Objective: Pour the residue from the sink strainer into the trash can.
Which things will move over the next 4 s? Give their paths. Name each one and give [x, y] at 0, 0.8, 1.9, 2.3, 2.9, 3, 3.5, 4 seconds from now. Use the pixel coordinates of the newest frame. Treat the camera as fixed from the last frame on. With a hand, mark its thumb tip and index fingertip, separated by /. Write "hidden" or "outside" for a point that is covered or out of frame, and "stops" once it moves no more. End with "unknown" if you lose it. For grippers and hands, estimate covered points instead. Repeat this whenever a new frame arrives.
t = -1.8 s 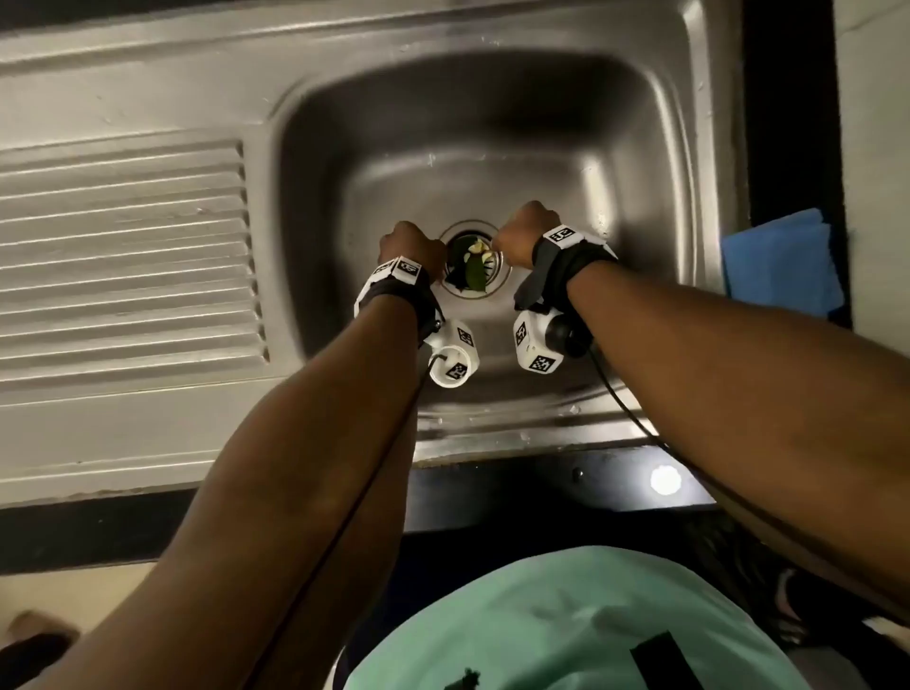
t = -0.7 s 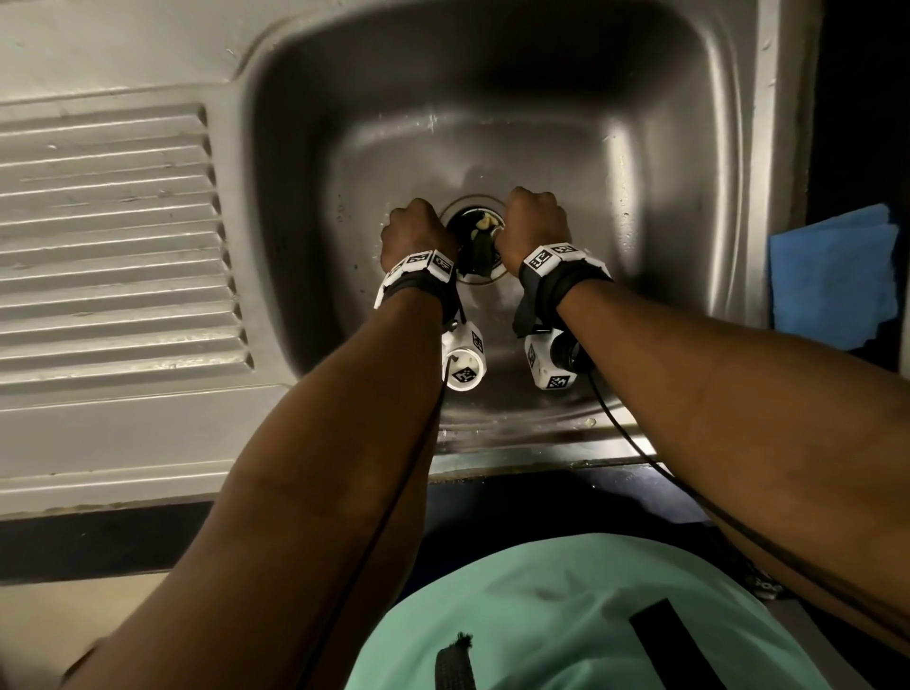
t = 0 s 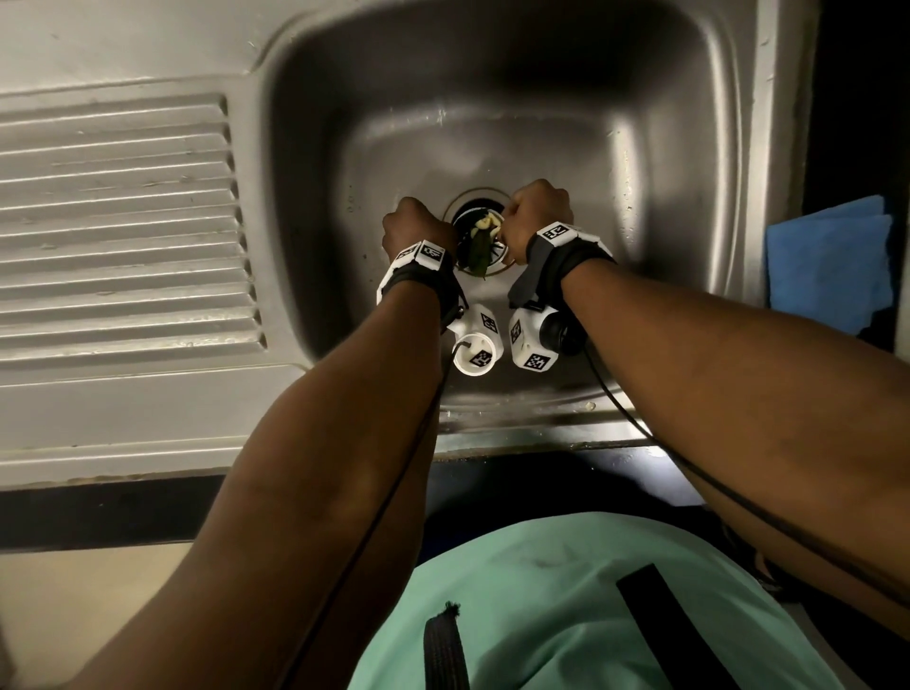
round metal sink strainer: [481, 238] [473, 207] [173, 489] [55, 622] [154, 578] [176, 558] [253, 491] [259, 475]
green leaves and pale food scraps: [481, 239] [469, 209] [174, 488] [60, 617] [158, 575] [180, 555] [257, 490] [260, 477]
left hand: [445, 241]/[424, 227] [425, 224]/[428, 211] [176, 504]/[155, 511] [73, 631]/[51, 636] [164, 598]/[145, 588] [186, 577]/[166, 570] [265, 504]/[246, 507] [277, 484]/[262, 488]
right hand: [511, 216]/[509, 218] [504, 189]/[503, 195] [191, 468]/[170, 479] [48, 620]/[32, 598] [149, 554]/[141, 553] [172, 534]/[166, 533] [250, 475]/[247, 472] [270, 479]/[271, 473]

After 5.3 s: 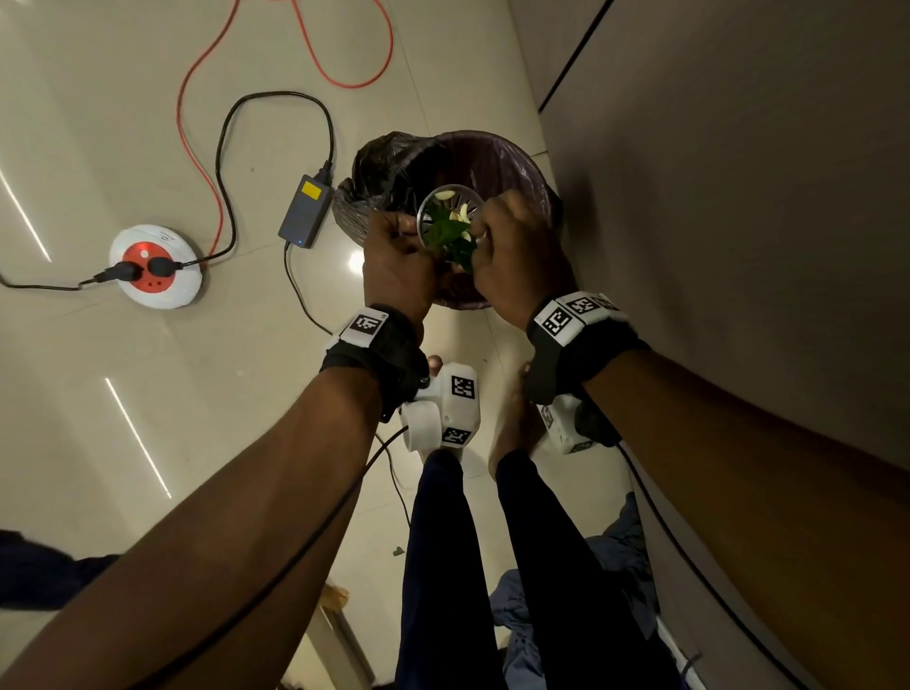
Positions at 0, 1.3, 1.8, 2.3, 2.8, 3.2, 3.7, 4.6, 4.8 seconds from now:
green leaves and pale food scraps: [452, 229] [456, 215] [460, 220] [469, 225] [462, 243] [464, 241] [463, 249] hidden hidden
left hand: [434, 263]/[419, 233] [447, 263]/[426, 234] [450, 257]/[425, 229] [453, 261]/[435, 234] [454, 265]/[435, 235] [451, 263]/[434, 229] [445, 261]/[429, 230] [437, 253]/[421, 227] [434, 249]/[423, 221]
right hand: [479, 247]/[471, 230] [465, 244]/[468, 244] [492, 249]/[493, 251] [465, 219]/[460, 208] [469, 226]/[460, 210] [475, 245]/[472, 226] [473, 245]/[466, 233] [468, 253]/[452, 228] [479, 256]/[464, 237]

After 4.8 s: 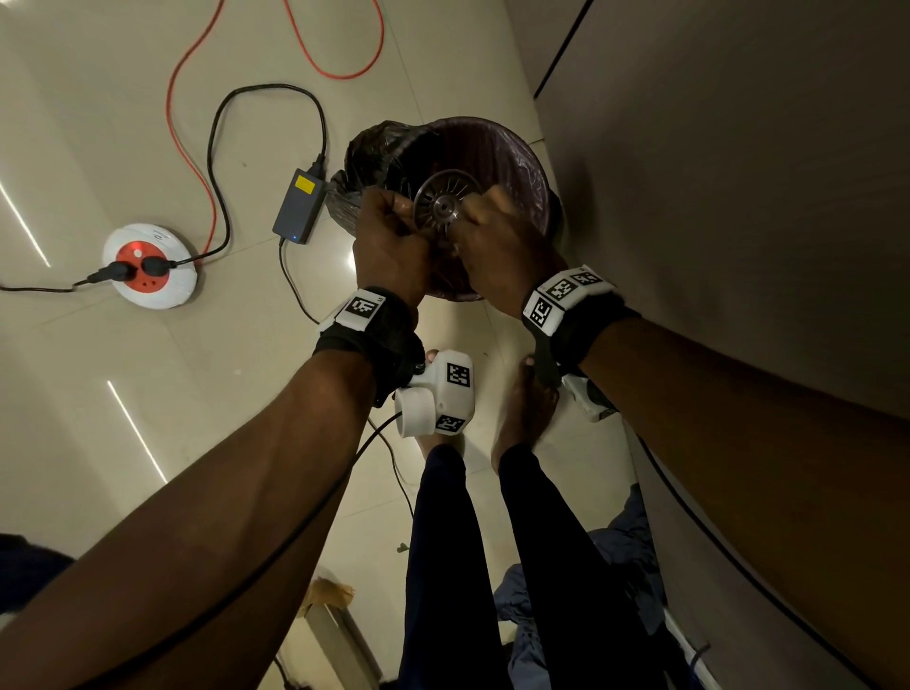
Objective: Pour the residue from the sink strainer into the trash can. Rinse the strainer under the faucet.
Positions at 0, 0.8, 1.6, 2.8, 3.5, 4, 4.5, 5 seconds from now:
right hand: [472, 247]/[456, 228] [495, 192]/[487, 202] unknown

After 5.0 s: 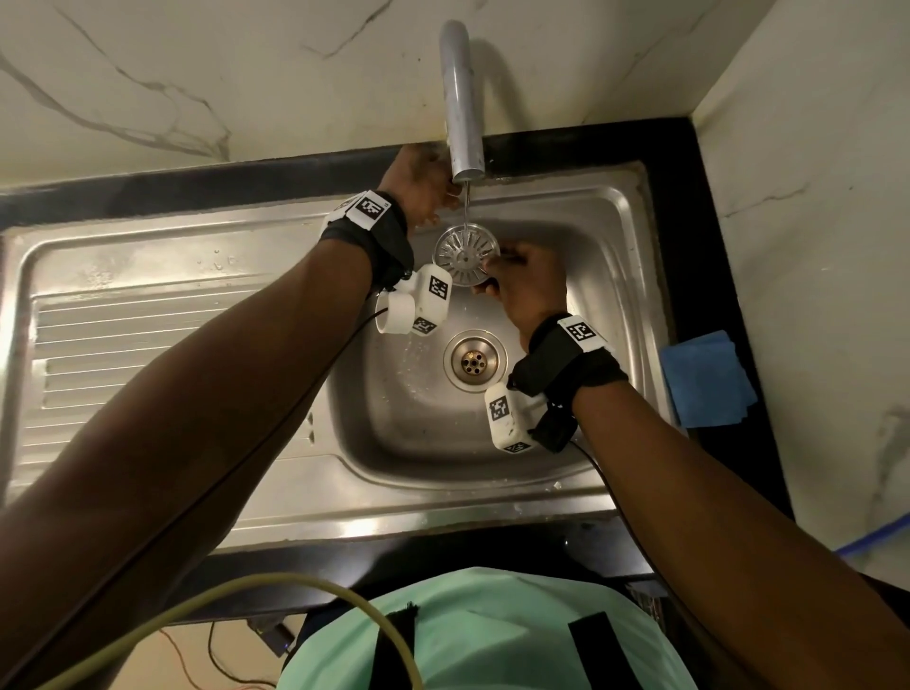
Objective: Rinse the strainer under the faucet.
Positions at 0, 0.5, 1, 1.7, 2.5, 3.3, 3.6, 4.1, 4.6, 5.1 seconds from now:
round metal sink strainer: [466, 255] [468, 250] [474, 249] [481, 242] [473, 247] [480, 241] [478, 246] [481, 256] [470, 253] [468, 252]
left hand: [437, 161]/[459, 175] [440, 158]/[465, 172] [459, 249]/[468, 233] [457, 213]/[466, 250] [445, 214]/[471, 239] [449, 200]/[466, 239] [456, 200]/[463, 237] [457, 227]/[465, 240] [448, 224]/[449, 238] [462, 265]/[476, 255]
right hand: [488, 265]/[480, 254] [494, 260]/[486, 250] [483, 255]/[488, 231] [474, 218]/[488, 241] [473, 217]/[480, 221] [467, 221]/[475, 235] [449, 267]/[462, 253] [498, 239]/[490, 242] [485, 253]/[478, 232] [455, 223]/[473, 221]

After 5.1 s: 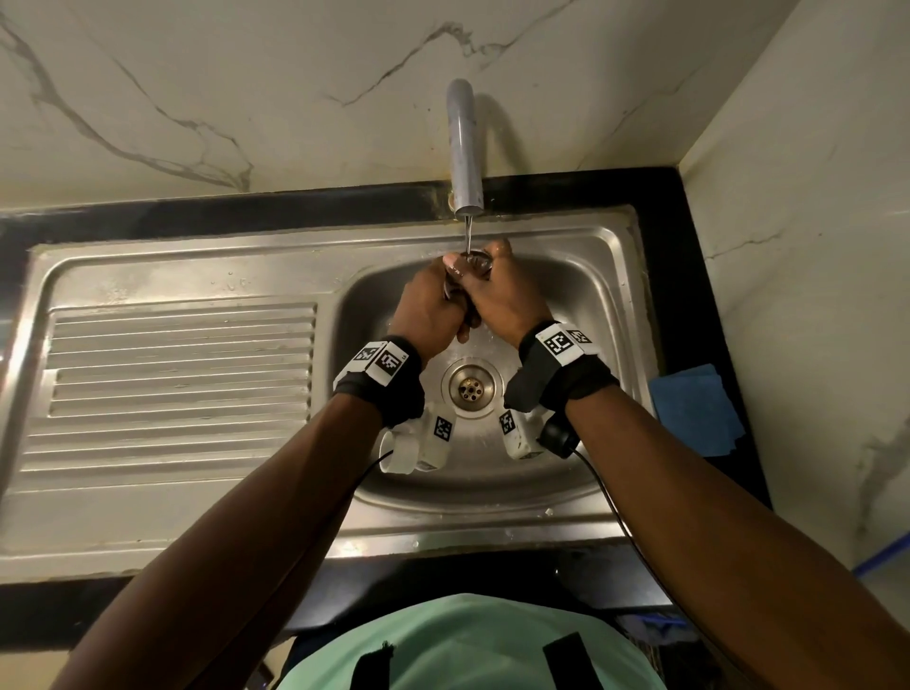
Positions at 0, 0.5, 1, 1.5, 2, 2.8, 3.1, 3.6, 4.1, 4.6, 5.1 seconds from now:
round metal sink strainer: [468, 280] [467, 283] [464, 290] [458, 282] [457, 276] [451, 265] [463, 271] [480, 273] [497, 264] [483, 252] [479, 269]
left hand: [462, 292]/[475, 283] [465, 293]/[470, 281] [456, 276]/[463, 288] [434, 256]/[438, 277] [432, 249]/[439, 276] [421, 244]/[438, 267] [440, 251]/[453, 275] [461, 237]/[470, 272] [462, 261]/[480, 264] [482, 291]/[465, 237] [453, 249]/[453, 275]
right hand: [456, 253]/[474, 252] [477, 239]/[473, 264] [455, 248]/[456, 258] [481, 261]/[466, 270] [468, 242]/[463, 259] [463, 289]/[472, 247] [488, 258]/[491, 268] [496, 250]/[485, 254] [517, 253]/[507, 248] [504, 249]/[494, 240] [482, 280]/[487, 247]

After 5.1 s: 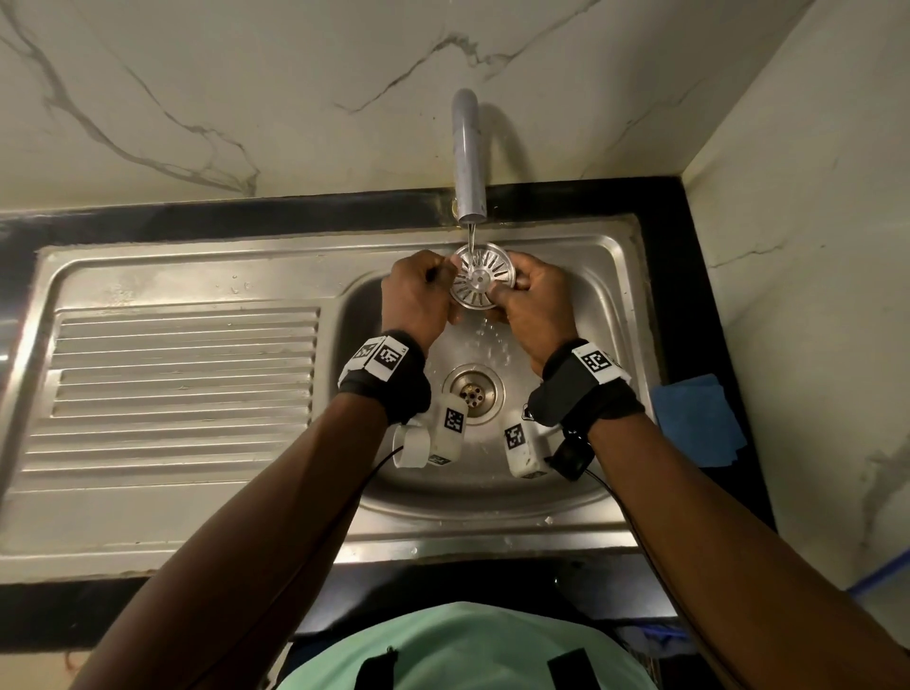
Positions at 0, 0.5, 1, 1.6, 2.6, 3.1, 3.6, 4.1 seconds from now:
left hand: [456, 256]/[455, 282] [460, 250]/[457, 283] [462, 272]/[463, 276] [460, 264]/[441, 280] [470, 300]/[477, 279] [466, 299]/[474, 279] [472, 304]/[472, 286] [469, 293]/[471, 287]
right hand: [484, 287]/[489, 255] [463, 269]/[481, 256] [475, 286]/[480, 266] [495, 267]/[481, 251] [478, 256]/[481, 258] [465, 265]/[460, 253] [475, 249]/[471, 253] [465, 264]/[462, 259]

